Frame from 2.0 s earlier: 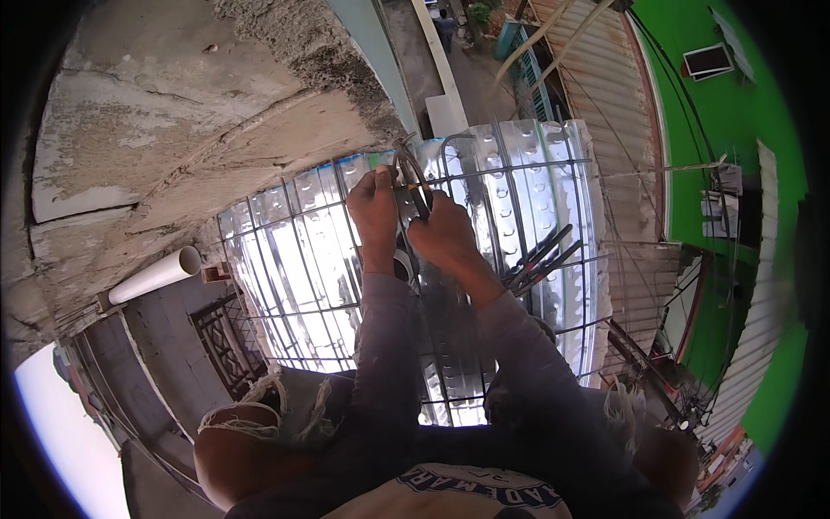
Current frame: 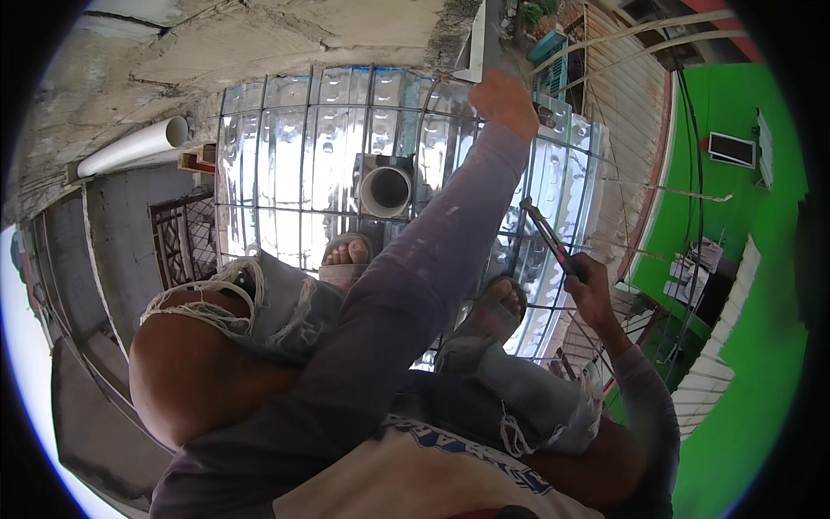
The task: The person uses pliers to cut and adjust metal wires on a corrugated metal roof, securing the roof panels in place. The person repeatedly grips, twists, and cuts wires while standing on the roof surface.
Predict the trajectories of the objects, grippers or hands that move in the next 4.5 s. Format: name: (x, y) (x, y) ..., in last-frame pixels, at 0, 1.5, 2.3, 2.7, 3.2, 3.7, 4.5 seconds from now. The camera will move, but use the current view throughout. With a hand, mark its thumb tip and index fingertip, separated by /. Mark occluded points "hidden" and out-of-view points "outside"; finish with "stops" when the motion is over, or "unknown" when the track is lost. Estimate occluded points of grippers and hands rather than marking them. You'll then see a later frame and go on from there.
pincer pliers with yellow-black handles: (467, 79) (486, 93) (483, 90) (481, 94) (479, 92) (485, 92) (478, 91)
pincer pliers with red-black handles: (558, 249) (534, 60) (575, 235) (549, 211) (526, 201) (534, 202) (600, 89)
left hand: (513, 111)/(498, 93) (502, 79)/(495, 90) (500, 81)/(511, 89) (499, 84)/(505, 86) (500, 89)/(509, 84) (511, 95)/(508, 93) (497, 85)/(501, 86)
right hand: (564, 278)/(567, 273) (559, 62)/(554, 58) (595, 227)/(600, 238) (559, 200)/(569, 209) (522, 167)/(535, 170) (534, 170)/(535, 172) (637, 25)/(623, 31)

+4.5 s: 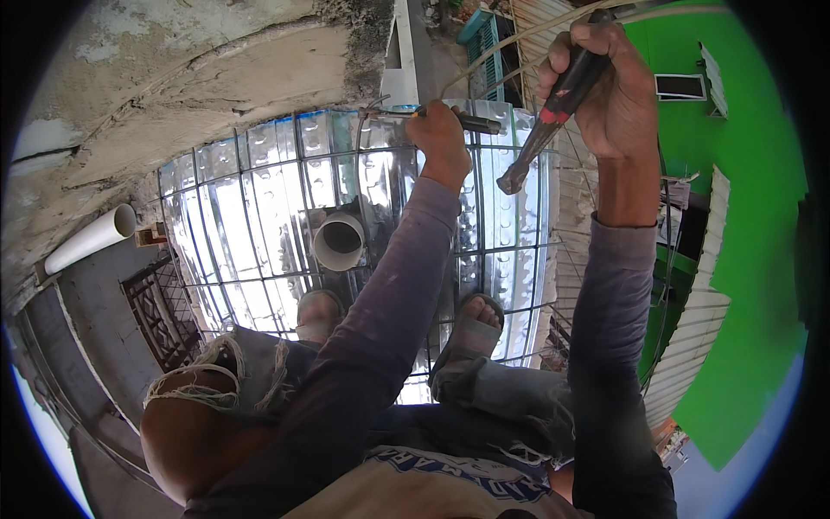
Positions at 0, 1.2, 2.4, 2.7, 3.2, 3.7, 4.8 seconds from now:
pincer pliers with yellow-black handles: (420, 115) (411, 121) (410, 132) (405, 134) (405, 129) (405, 131) (400, 135)
pincer pliers with red-black handles: (554, 114) (403, 74) (397, 82) (402, 80) (408, 74) (416, 81) (418, 75)
left hand: (439, 105)/(444, 105) (438, 110)/(449, 122) (426, 124)/(442, 133) (420, 126)/(439, 138) (434, 116)/(439, 132) (428, 120)/(435, 131) (429, 134)/(432, 139)
right hand: (591, 29)/(574, 38) (409, 36)/(406, 42) (397, 73)/(407, 58) (420, 44)/(417, 54) (424, 40)/(422, 42) (434, 50)/(436, 51) (437, 38)/(438, 40)

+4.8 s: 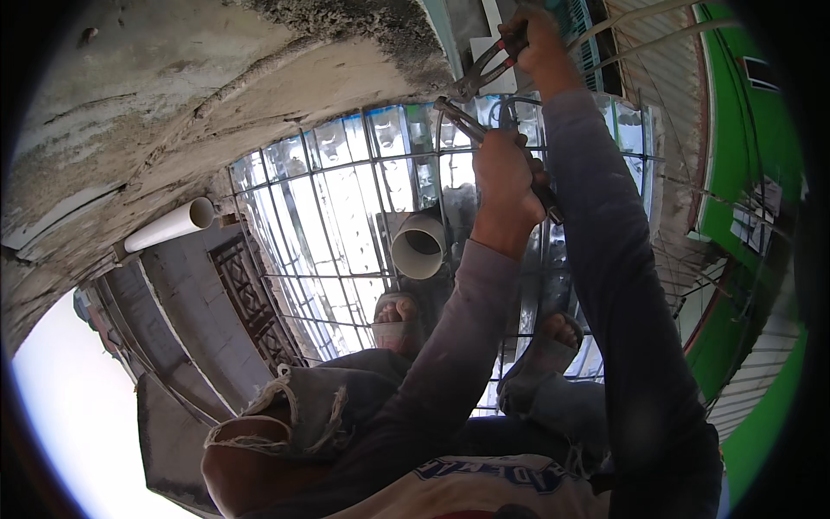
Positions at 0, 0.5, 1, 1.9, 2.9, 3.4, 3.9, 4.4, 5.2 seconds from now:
pincer pliers with yellow-black handles: (481, 134) (488, 134) (477, 135) (479, 134) (476, 153) (468, 158) (465, 161) (454, 154) (440, 158)
pincer pliers with red-black handles: (501, 54) (504, 49) (502, 51) (510, 46) (515, 55) (490, 27) (489, 30) (532, 50) (529, 71)
left hand: (514, 134)/(518, 139) (514, 130)/(527, 136) (515, 128)/(519, 134) (516, 132)/(520, 139) (509, 143)/(506, 155) (498, 161)/(491, 174) (492, 159)/(486, 175) (483, 158)/(472, 173) (465, 157)/(461, 178)
right hand: (514, 12)/(517, 13) outside/(531, 0) outside/(536, 3) outside outside/(546, 5) outside outside outside outside

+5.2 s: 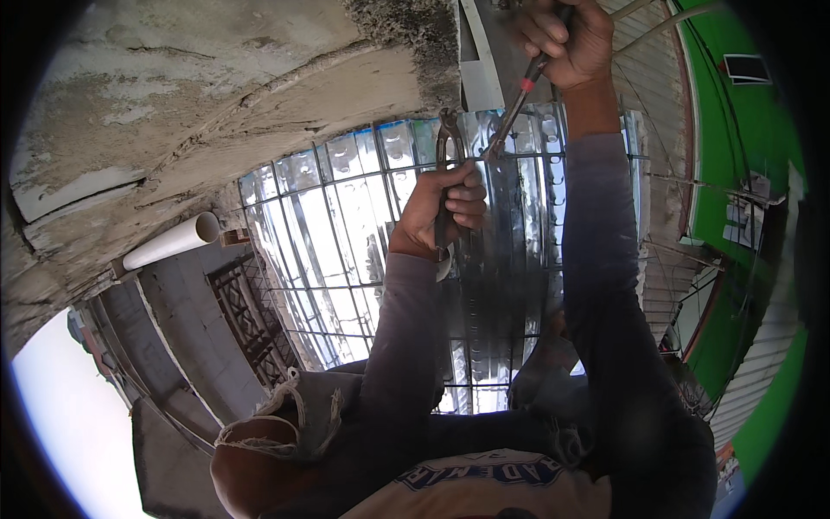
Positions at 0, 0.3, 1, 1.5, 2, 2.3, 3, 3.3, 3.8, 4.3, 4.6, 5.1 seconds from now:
pincer pliers with yellow-black handles: (449, 166) (464, 170) (490, 159) (501, 146) (538, 192) (609, 234) (603, 284) (592, 283) (506, 191) (416, 221) (421, 213) (445, 206)
pincer pliers with red-black handles: (527, 84) (546, 171) (600, 275) (610, 349) (617, 325) (658, 281) (622, 310) (605, 326) (605, 296) (503, 171) (491, 156) (548, 243)
left hand: (471, 165)/(468, 184) (459, 140)/(499, 152) (467, 148)/(497, 143) (474, 138)/(494, 132) (562, 186)/(570, 199) (643, 250)/(632, 257) (605, 327)/(596, 304) (606, 318)/(586, 303) (531, 189)/(532, 204) (416, 201)/(431, 204) (427, 195)/(442, 199) (445, 198)/(465, 198)
right hand: outside/(556, 6) (541, 55)/(539, 82) (536, 192)/(557, 209) (615, 285)/(615, 302) (629, 257)/(627, 275) (705, 202)/(697, 222) (657, 303)/(664, 310) (633, 341)/(635, 341) (620, 320)/(610, 309) (519, 179)/(540, 189) (500, 163)/(523, 166) (560, 257)/(570, 263)

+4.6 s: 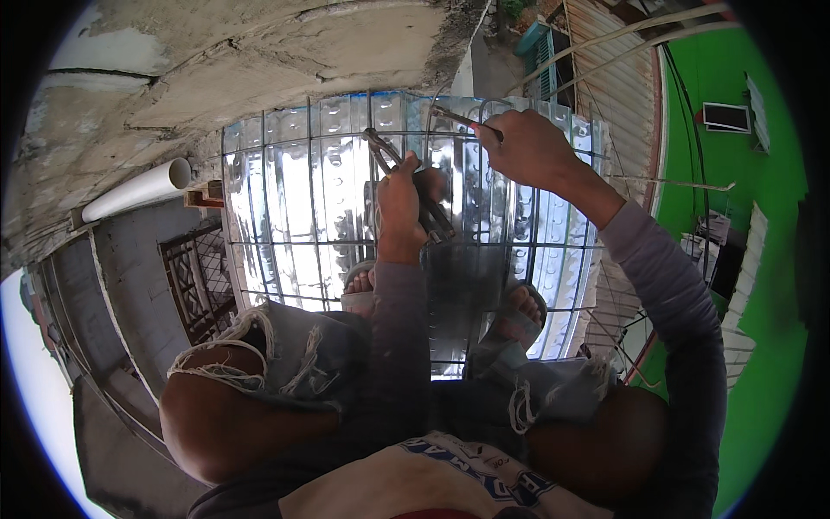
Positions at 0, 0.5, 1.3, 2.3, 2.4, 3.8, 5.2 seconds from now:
pincer pliers with yellow-black handles: (401, 173) (425, 167) (432, 166) (505, 127) (502, 124) (504, 82) (506, 89)
pincer pliers with red-black handles: (475, 126) (520, 210) (518, 158) (536, 267) (539, 264) (558, 247) (560, 248)
left hand: (410, 156)/(422, 163) (427, 159)/(444, 164) (436, 158)/(456, 163) (513, 144)/(504, 146) (511, 140)/(501, 140) (483, 91)/(505, 77) (505, 96)/(487, 92)
right hand: (483, 131)/(502, 140) (528, 221)/(536, 231) (533, 182)/(533, 181) (541, 287)/(536, 266) (543, 285)/(538, 264) (555, 269)/(552, 255) (560, 266)/(556, 252)

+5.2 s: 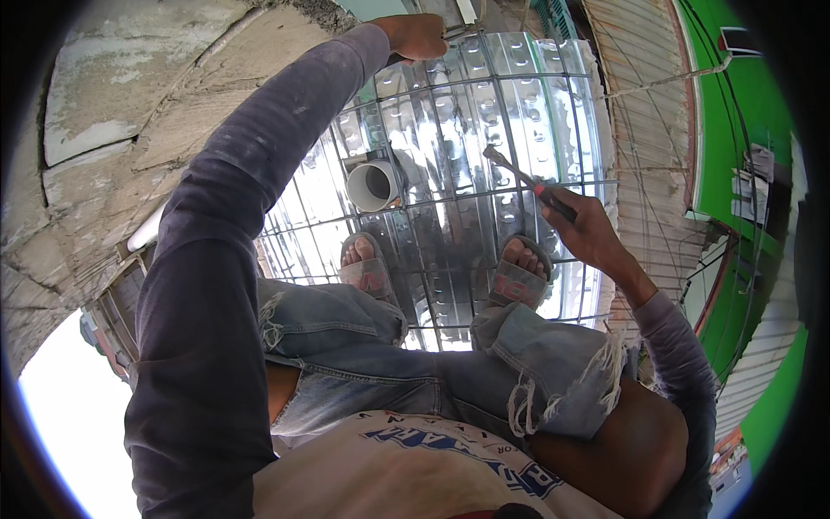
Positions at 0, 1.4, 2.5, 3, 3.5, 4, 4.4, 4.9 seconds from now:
pincer pliers with yellow-black handles: (449, 38) (444, 60) (466, 83) (468, 78) (461, 68) (460, 69) (462, 62) (465, 81)
pincer pliers with red-black handles: (537, 189) (541, 112) (552, 178) (465, 248) (459, 247) stops
left hand: (447, 45)/(432, 46) (451, 76)/(437, 88) (479, 104)/(480, 105) (486, 89)/(483, 108) (483, 78)/(474, 102) (478, 86)/(446, 98) (479, 78)/(453, 87) (473, 86)/(456, 103)
right hand: (548, 210)/(544, 196) (547, 128)/(539, 126) (556, 199)/(554, 171) (485, 243)/(489, 214) (432, 109)/(429, 111) (439, 112)/(448, 119) (443, 113)/(453, 124) (446, 124)/(451, 127)

